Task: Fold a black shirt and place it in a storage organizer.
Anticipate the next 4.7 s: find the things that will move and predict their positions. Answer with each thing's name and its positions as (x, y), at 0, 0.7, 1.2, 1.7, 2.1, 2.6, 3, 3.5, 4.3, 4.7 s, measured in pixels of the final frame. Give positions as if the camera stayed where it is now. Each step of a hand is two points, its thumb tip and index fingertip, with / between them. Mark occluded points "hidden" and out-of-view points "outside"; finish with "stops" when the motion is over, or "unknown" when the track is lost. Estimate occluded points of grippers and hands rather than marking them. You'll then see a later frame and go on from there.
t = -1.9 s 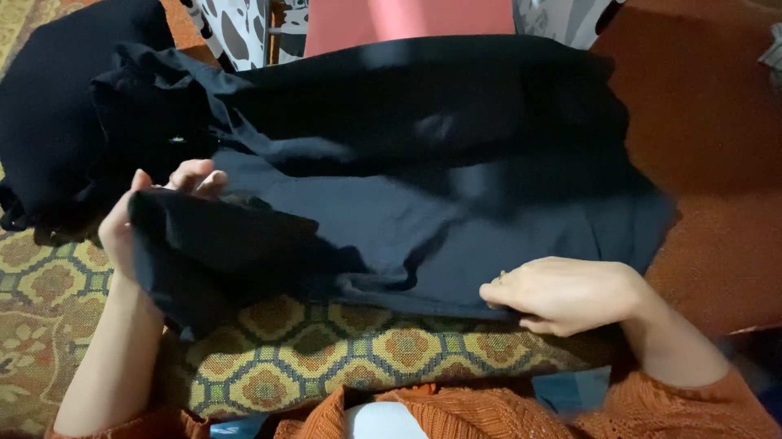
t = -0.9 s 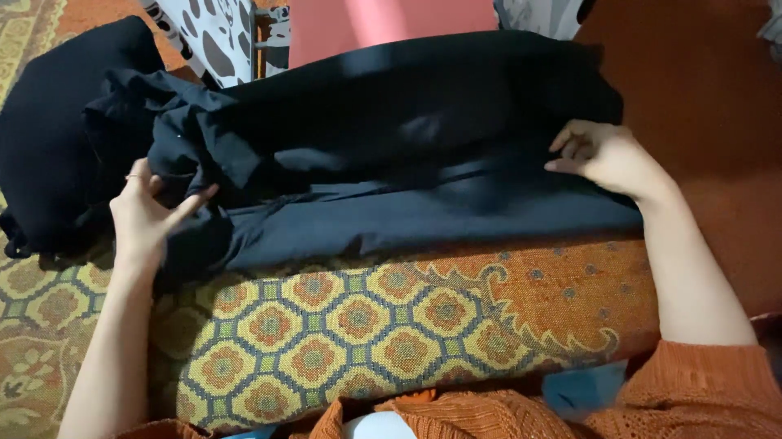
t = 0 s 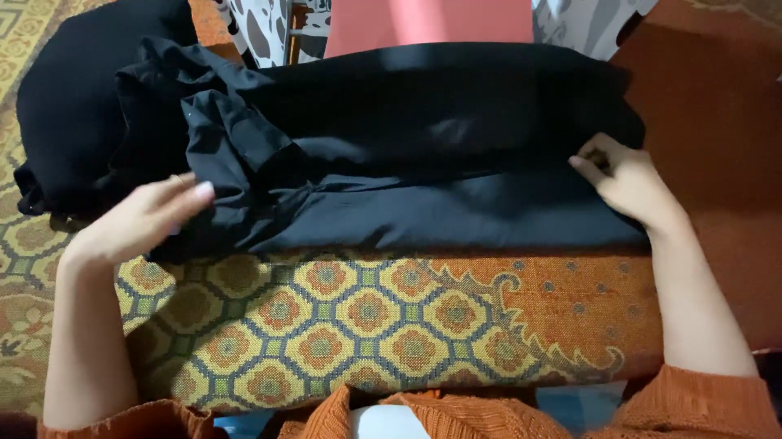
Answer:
black button-up shirt: (391, 154) (393, 148) (399, 144) (406, 145) (394, 142) (394, 144) (398, 144) (397, 151) (388, 146) (389, 147)
left hand: (198, 188)/(209, 185) (196, 173)/(170, 175) (177, 171)/(159, 175) (373, 254)/(395, 214) (342, 265)/(347, 194) (263, 218)/(256, 199) (365, 255)/(372, 197) (293, 261)/(302, 189) (152, 189)/(148, 180) (158, 208)/(146, 193)
right hand: (577, 159)/(582, 154) (596, 172)/(596, 171) (626, 183)/(621, 149) (430, 265)/(418, 205) (491, 253)/(470, 188) (580, 191)/(569, 154) (458, 238)/(442, 184) (570, 218)/(551, 153) (573, 216)/(564, 151) (573, 217)/(565, 152)

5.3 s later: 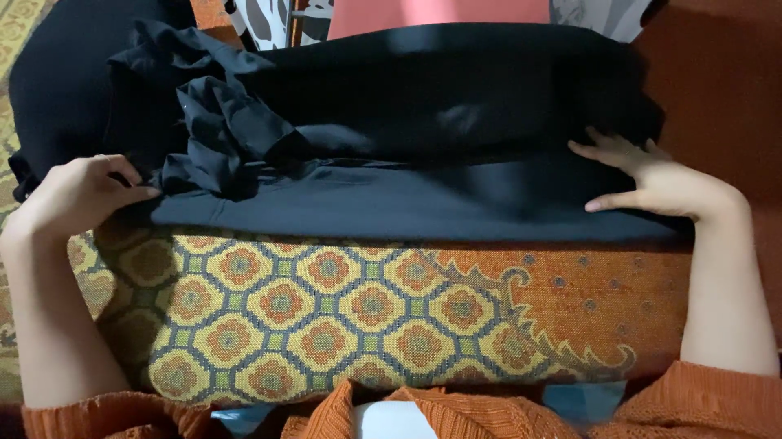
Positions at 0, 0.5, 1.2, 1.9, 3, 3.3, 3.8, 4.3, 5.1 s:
black button-up shirt: (393, 139) (399, 138) (394, 139) (395, 141) (402, 142) (402, 138) (407, 135) (417, 208) (422, 233)
left hand: (152, 195)/(131, 183) (114, 163)/(112, 187) (133, 188)/(121, 187) (119, 187)/(109, 195) (266, 225)/(252, 201) (330, 260)/(331, 212) (184, 206)/(190, 174) (167, 336)/(180, 311) (209, 108)/(188, 87)
right hand: (584, 211)/(577, 145) (585, 212)/(580, 144) (586, 212)/(576, 143) (586, 212)/(576, 143) (584, 182)/(600, 140) (506, 267)/(516, 232) (620, 236)/(615, 215) (731, 312)/(719, 289) (472, 219)/(468, 180)

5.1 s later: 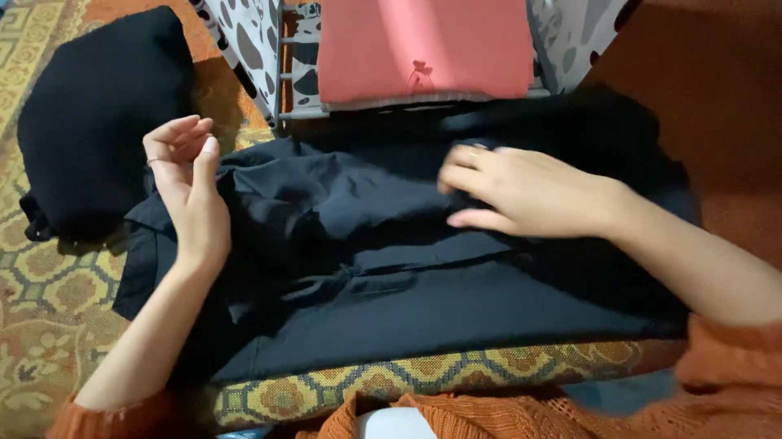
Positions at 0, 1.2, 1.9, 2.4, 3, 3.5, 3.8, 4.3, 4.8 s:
left hand: (204, 142)/(183, 124) (200, 161)/(230, 153) (256, 309)/(257, 284) (327, 235)/(323, 227) (323, 208)/(318, 204) (335, 244)/(329, 227) (336, 247)/(333, 225) (330, 252)/(314, 231) (277, 300)/(271, 267)
right hand: (455, 228)/(450, 191) outside (595, 204)/(557, 208) (532, 233)/(522, 211) (526, 227)/(541, 215) (488, 235)/(483, 225) (359, 229)/(350, 204) (367, 190)/(368, 187) (358, 201)/(367, 182)

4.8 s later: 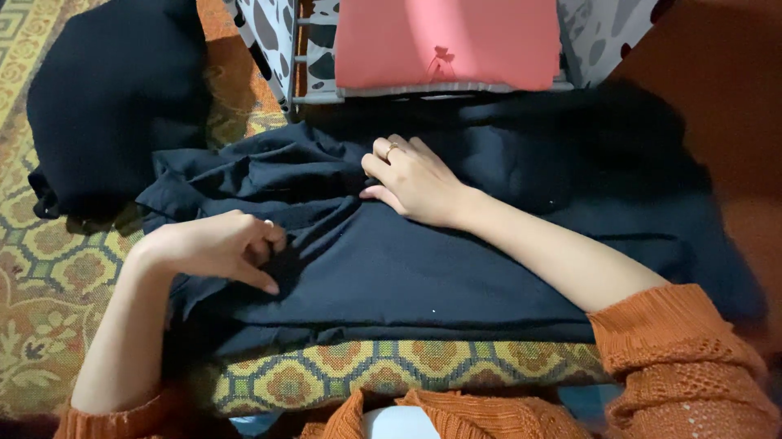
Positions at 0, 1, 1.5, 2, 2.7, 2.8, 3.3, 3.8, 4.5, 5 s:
black button-up shirt: (428, 232) (431, 231) (424, 228) (428, 229) (425, 234) (427, 232) (442, 242) (420, 278) (413, 257) (409, 261)
left hand: (282, 294)/(276, 260) (337, 297)/(328, 234) (329, 304)/(287, 231) (315, 333)/(298, 238) (268, 356)/(327, 298) (267, 357)/(329, 296) (292, 360)/(326, 303) (248, 400)/(278, 395) (256, 115)/(259, 105) (306, 163)/(278, 107)
right hand: (366, 195)/(375, 176) (376, 290)/(360, 225) (511, 253)/(498, 195) (659, 234)/(672, 183) (587, 359)/(516, 317) (584, 359)/(520, 311) (609, 340)/(554, 302) (678, 412)/(616, 375) (531, 86)/(525, 87) (459, 202)/(437, 133)

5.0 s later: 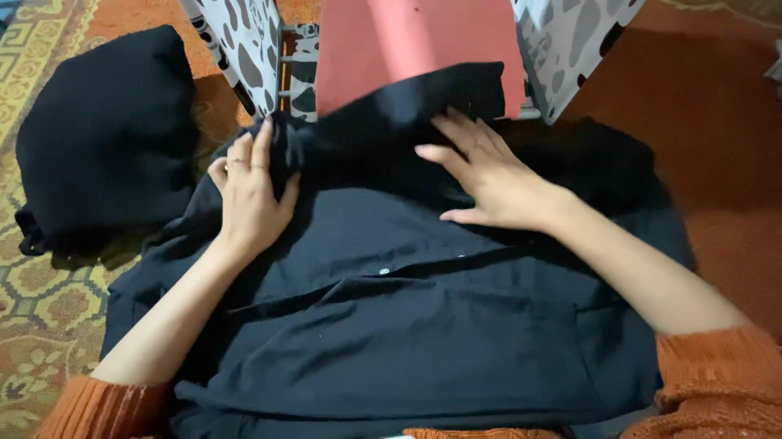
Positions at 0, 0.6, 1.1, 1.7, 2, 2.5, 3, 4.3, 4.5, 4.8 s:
left hand: (293, 180)/(264, 125) (240, 158)/(245, 135) (217, 134)/(225, 119) (257, 173)/(257, 134) (255, 180)/(257, 135) (259, 180)/(262, 134) (262, 179)/(265, 135) (302, 196)/(300, 161) (259, 162)/(255, 153) (140, 111)/(126, 105)
right hand: (445, 214)/(420, 148) (599, 101)/(594, 88) (615, 71)/(601, 70) (587, 115)/(582, 92) (599, 145)/(618, 134) (631, 157)/(632, 149) (668, 158)/(669, 140) (557, 149)/(552, 142) stops

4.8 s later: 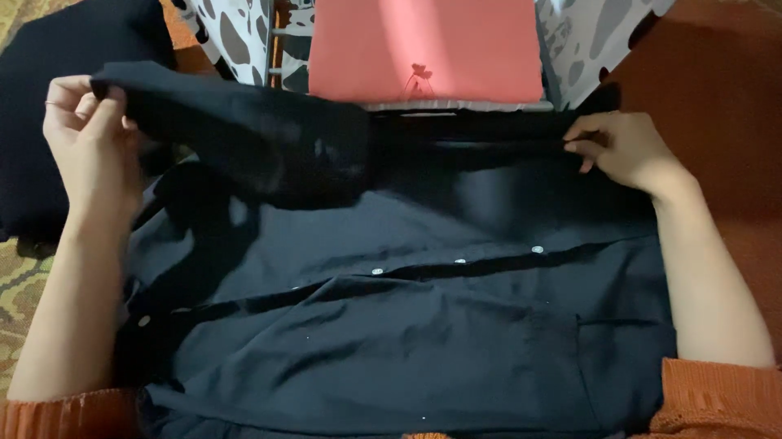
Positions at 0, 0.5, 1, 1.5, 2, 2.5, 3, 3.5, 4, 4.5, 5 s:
black button-up shirt: (391, 271) (394, 270) (396, 286) (400, 287) (399, 284) (394, 286) (394, 286) (399, 277) (398, 276) (393, 276) (401, 277)
left hand: (120, 95)/(103, 88) (40, 77)/(47, 59) (93, 209)/(132, 181) (98, 163)/(119, 197) (167, 186)/(152, 191) (131, 192)/(126, 197) (145, 204)/(139, 175) (109, 168)/(97, 164) (310, 227)/(315, 174) (280, 227)/(261, 165) (248, 217)/(237, 168)
right hand: (574, 145)/(568, 140) (619, 110)/(615, 109) (626, 166)/(615, 163) (598, 141)/(613, 149) (602, 142)/(609, 136) (610, 111)/(626, 116) (597, 128)/(613, 120) (614, 117)/(636, 95) (605, 103)/(631, 71) (481, 194)/(467, 148) (502, 188)/(494, 140)

